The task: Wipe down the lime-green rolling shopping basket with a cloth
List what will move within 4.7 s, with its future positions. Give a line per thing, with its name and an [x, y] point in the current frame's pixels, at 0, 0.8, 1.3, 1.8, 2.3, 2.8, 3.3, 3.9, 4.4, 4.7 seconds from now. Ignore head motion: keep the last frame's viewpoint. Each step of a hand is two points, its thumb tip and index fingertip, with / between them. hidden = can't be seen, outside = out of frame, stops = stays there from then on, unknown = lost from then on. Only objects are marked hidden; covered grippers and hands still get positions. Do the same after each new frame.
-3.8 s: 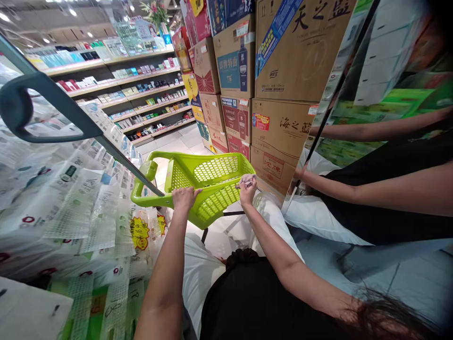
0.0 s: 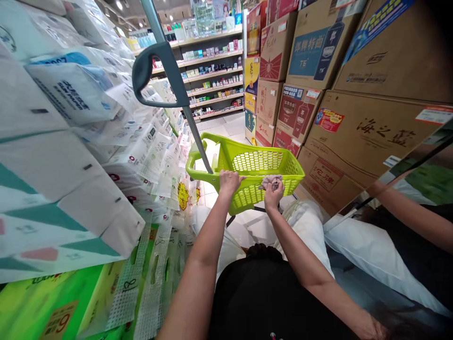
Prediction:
small grey-pink cloth: [271, 182] [263, 189] [258, 193] [259, 188] [264, 180] [262, 185] [259, 190] [264, 182] [260, 174] [257, 168]
left hand: [247, 175]/[236, 180] [246, 174]/[235, 178] [245, 173]/[236, 178] [245, 172]/[237, 176] [261, 172]/[250, 177] [228, 169]/[219, 161] [229, 168]/[221, 162] [233, 169]/[225, 161] [231, 169]/[228, 165] [227, 170]/[226, 179]

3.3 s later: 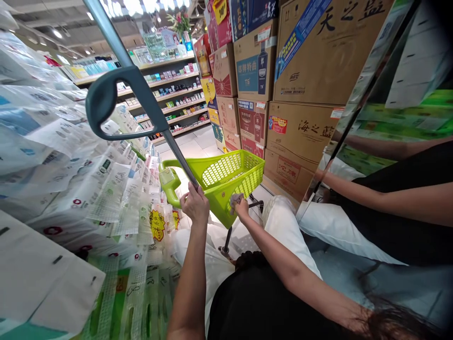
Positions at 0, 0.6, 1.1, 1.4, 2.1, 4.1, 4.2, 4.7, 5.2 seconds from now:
small grey-pink cloth: [236, 200] [238, 192] [231, 185] [227, 181] [234, 189] [224, 200] [223, 198] [219, 194] [219, 188]
left hand: [198, 188]/[191, 182] [203, 188]/[194, 181] [201, 188]/[198, 184] [197, 190]/[199, 199] [201, 190]/[202, 197] [206, 189]/[207, 195] [205, 190]/[206, 192] [195, 192]/[202, 183] [195, 196]/[201, 185]
right hand: [235, 200]/[235, 197] [237, 193]/[239, 189] [231, 191]/[230, 183] [224, 192]/[216, 186] [234, 194]/[233, 186] [222, 206]/[222, 196] [221, 206]/[222, 195] [219, 202]/[216, 195] [217, 191]/[217, 181]

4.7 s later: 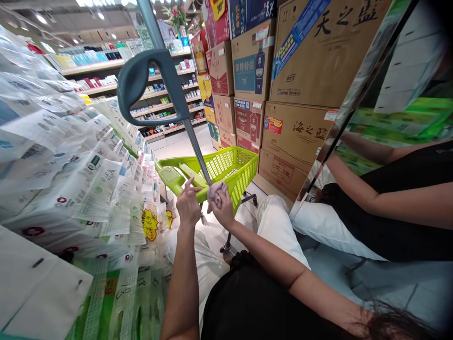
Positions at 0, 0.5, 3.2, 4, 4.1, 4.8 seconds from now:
small grey-pink cloth: [215, 194] [215, 188] hidden [218, 181] [217, 174] [217, 168]
left hand: [191, 191]/[198, 182] [191, 196]/[197, 184] [198, 193]/[203, 183] [201, 196]/[202, 182] [200, 199]/[198, 182] [204, 196]/[200, 183]
right hand: [214, 202]/[212, 195] [213, 191]/[213, 181] unknown

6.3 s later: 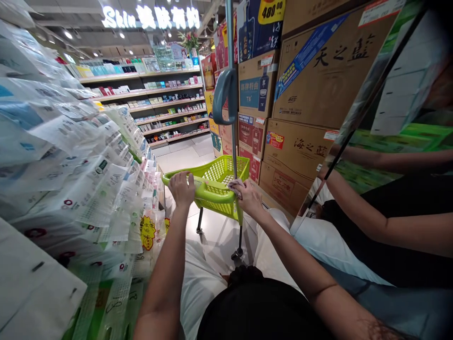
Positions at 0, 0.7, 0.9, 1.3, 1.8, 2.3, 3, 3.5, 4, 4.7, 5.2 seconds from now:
lime-green rolling shopping basket: [213, 183] [213, 183] [214, 184] [217, 184] [219, 185] [221, 186] [221, 184] stops
small grey-pink cloth: [235, 185] [244, 181] [242, 187] [257, 161] [260, 163] [262, 164] [254, 178] [255, 173] [255, 182] [248, 173] [246, 172]
left hand: [192, 177]/[195, 177] [196, 178]/[200, 180] [197, 178]/[201, 180] [204, 179]/[206, 181] [215, 182]/[213, 182] [217, 182]/[213, 182] [216, 180]/[214, 180] [215, 177]/[208, 181] [217, 176]/[211, 180] [226, 173]/[219, 178] [225, 174]/[218, 178]
right hand: [240, 193]/[232, 186] [247, 195]/[239, 186] [247, 195]/[238, 187] [249, 173]/[239, 165] [255, 170]/[248, 171] [256, 174]/[252, 173] [258, 185]/[250, 183] [261, 186]/[250, 177] [259, 194]/[249, 181] [250, 178]/[247, 175] [248, 178]/[245, 177]

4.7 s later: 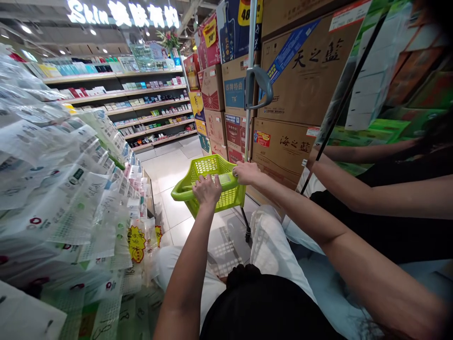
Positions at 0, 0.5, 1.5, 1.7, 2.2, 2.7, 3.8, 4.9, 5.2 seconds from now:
small grey-pink cloth: [238, 173] [236, 173] [240, 180] [251, 174] [256, 170] [249, 175] [253, 160] [219, 173] [215, 175]
left hand: [216, 175]/[210, 180] [215, 176]/[209, 180] [215, 178]/[209, 180] [216, 178]/[210, 180] [218, 181]/[211, 179] [214, 180]/[210, 178] [215, 182]/[212, 195] [215, 188]/[213, 197] [215, 190]/[212, 193]
right hand: [240, 179]/[237, 176] [238, 178]/[235, 177] [240, 191]/[236, 177] [250, 184]/[246, 172] [252, 177]/[250, 168] [245, 185]/[242, 172] [252, 170]/[248, 158] [222, 168]/[221, 166] [249, 178]/[237, 171]

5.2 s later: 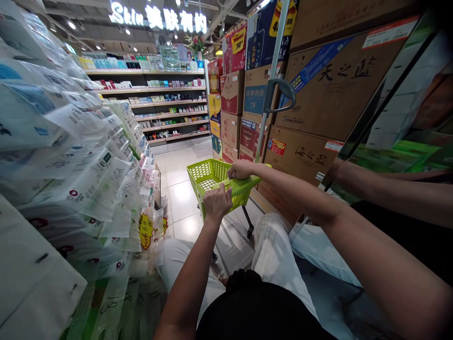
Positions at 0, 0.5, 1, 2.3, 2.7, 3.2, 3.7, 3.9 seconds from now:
lime-green rolling shopping basket: [222, 185] [225, 184] [226, 184] [232, 179] [230, 181] [227, 180] [225, 179] [223, 179]
small grey-pink cloth: [232, 173] [225, 178] [224, 183] [266, 174] [273, 169] [261, 172] [263, 164] [249, 173]
left hand: [229, 188]/[224, 191] [217, 187]/[215, 183] [216, 187]/[215, 185] [217, 184]/[218, 195] [220, 185]/[219, 195] [218, 184]/[218, 195] [224, 185]/[223, 193] [226, 185]/[225, 193]
right hand: [266, 180]/[254, 172] [228, 185]/[227, 187] [232, 186]/[226, 186] [259, 183]/[264, 172] [270, 169]/[268, 166] [258, 174]/[254, 170] [258, 165]/[254, 167] [247, 177]/[244, 172]

